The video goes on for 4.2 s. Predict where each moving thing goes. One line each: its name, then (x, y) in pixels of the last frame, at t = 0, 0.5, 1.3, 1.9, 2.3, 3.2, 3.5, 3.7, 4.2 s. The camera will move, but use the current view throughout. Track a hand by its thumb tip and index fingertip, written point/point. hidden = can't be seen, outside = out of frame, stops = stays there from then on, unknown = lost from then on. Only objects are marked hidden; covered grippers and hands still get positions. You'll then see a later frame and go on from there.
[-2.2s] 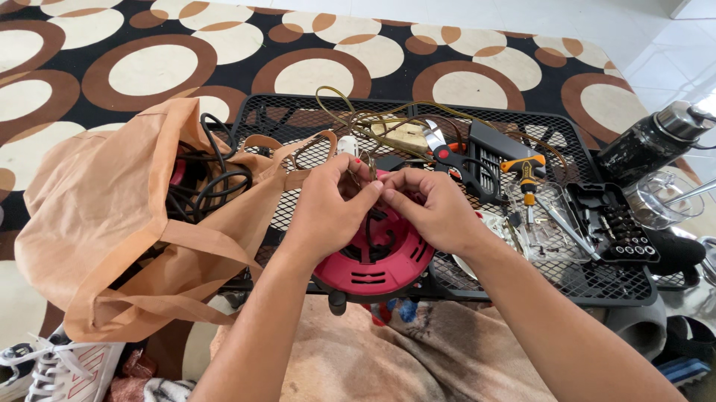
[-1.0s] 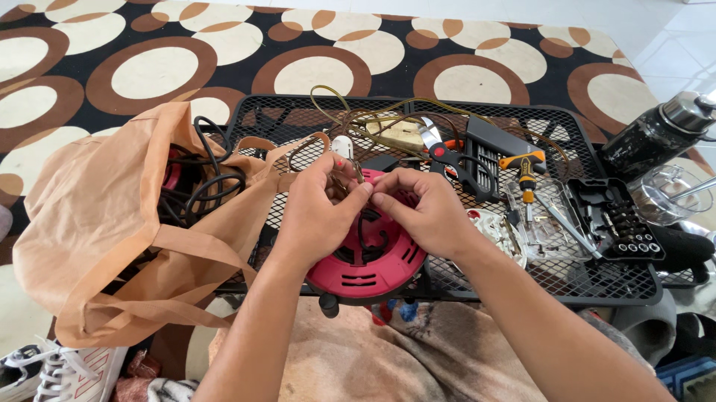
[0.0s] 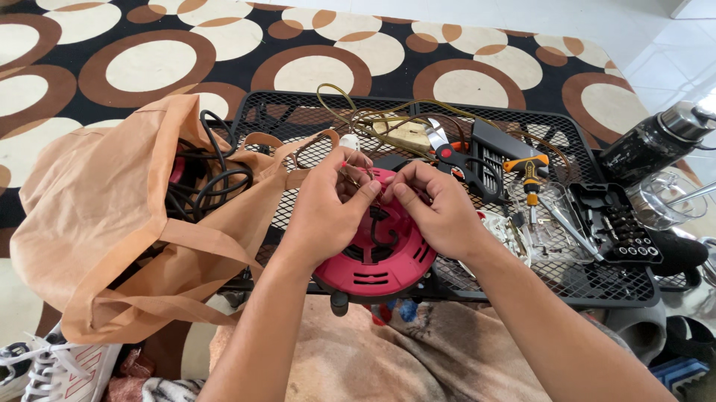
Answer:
pink round cable reel: (375, 238) (367, 241) (380, 234) (404, 227) (395, 230) (380, 234) stops
left hand: (377, 186)/(368, 174) (369, 177)/(357, 174) (371, 166)/(355, 165) (392, 164)/(375, 157) (386, 168)/(372, 161) (372, 172)/(360, 165) (381, 185)/(360, 160) (374, 185)/(358, 159) (371, 183)/(355, 157)
right hand: (395, 187)/(392, 189) (379, 219)/(379, 196) (399, 191)/(398, 196) (420, 209)/(410, 187) (408, 207)/(407, 202) (399, 199)/(401, 209) (411, 178)/(404, 191) (411, 179)/(405, 193) (405, 213)/(394, 177)

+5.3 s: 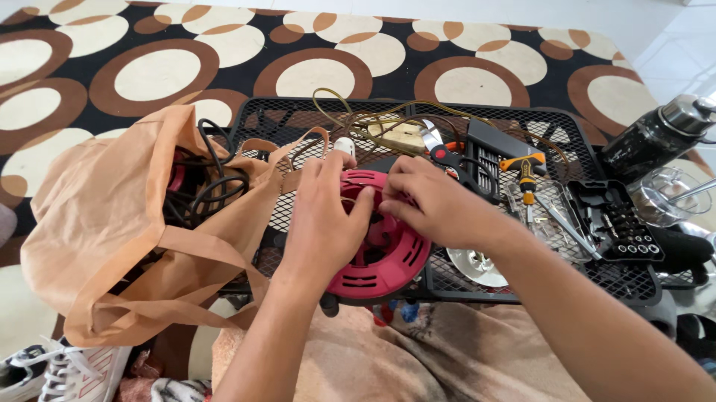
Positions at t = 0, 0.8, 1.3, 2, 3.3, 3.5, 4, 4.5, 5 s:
left hand: (368, 192)/(353, 165) (394, 212)/(389, 204) (399, 208)/(397, 201) (398, 208)/(397, 202) (396, 209)/(391, 203) (391, 205)/(386, 200) (394, 205)/(389, 203) (402, 204)/(396, 200) (399, 200)/(392, 199)
right hand: (385, 210)/(394, 203) (408, 171)/(403, 192) (414, 208)/(404, 190) (421, 203)/(410, 182) (414, 165)/(431, 202) (404, 174)/(400, 185) (402, 199)/(402, 200) (422, 152)/(418, 173) (419, 180)/(420, 189)

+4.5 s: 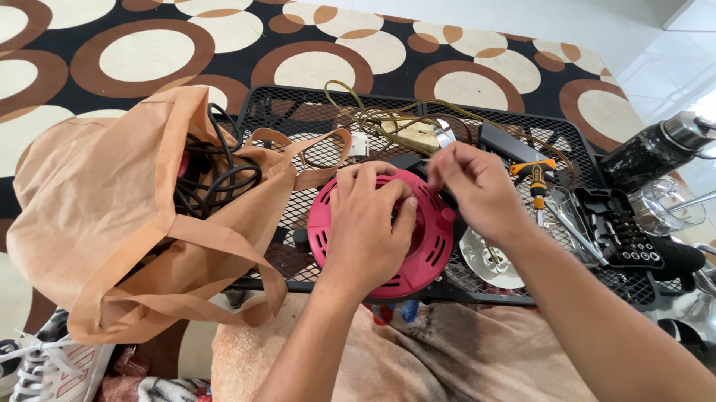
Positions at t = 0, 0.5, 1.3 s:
right hand: (433, 152)/(427, 173) (426, 181)/(427, 189) (404, 205)/(404, 198)

